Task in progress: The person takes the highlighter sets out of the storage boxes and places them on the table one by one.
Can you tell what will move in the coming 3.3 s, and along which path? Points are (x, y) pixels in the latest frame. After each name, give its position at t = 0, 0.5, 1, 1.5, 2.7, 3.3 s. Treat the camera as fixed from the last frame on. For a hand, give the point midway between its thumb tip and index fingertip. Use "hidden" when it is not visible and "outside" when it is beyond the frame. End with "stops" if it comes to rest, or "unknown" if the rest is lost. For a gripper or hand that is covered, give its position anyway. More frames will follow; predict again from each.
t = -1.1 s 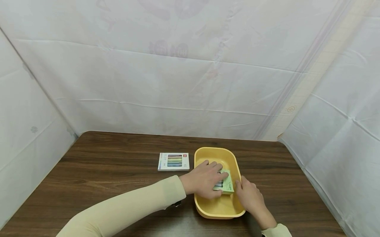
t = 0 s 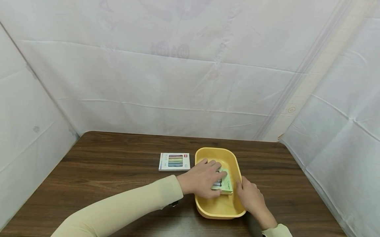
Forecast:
green highlighter box: (216, 179) (215, 179) (212, 179) (210, 179) (205, 178) (203, 177)
left hand: (219, 184) (217, 184) (215, 184) (212, 184) (208, 182) (206, 183)

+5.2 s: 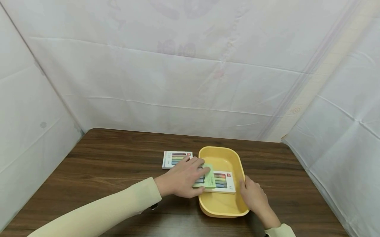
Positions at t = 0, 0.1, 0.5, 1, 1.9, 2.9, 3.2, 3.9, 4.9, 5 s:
green highlighter box: (198, 176) (198, 176) (195, 175) (193, 175) (188, 176) (182, 177) (180, 176) (178, 182) stops
left hand: (202, 180) (201, 180) (199, 179) (196, 180) (192, 179) (186, 179) (185, 178) (182, 186) stops

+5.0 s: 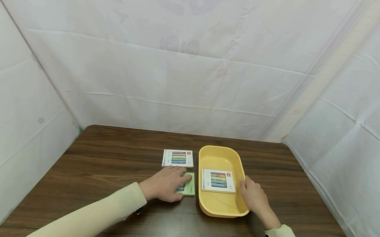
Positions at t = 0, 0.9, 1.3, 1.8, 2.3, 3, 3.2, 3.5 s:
left hand: (182, 187) (182, 185) (183, 183) (183, 183) (186, 180) (192, 174) (196, 174) (200, 174)

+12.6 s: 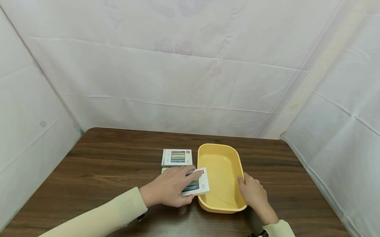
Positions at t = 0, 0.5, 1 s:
white highlighter box: (190, 184) (187, 186) (183, 187)

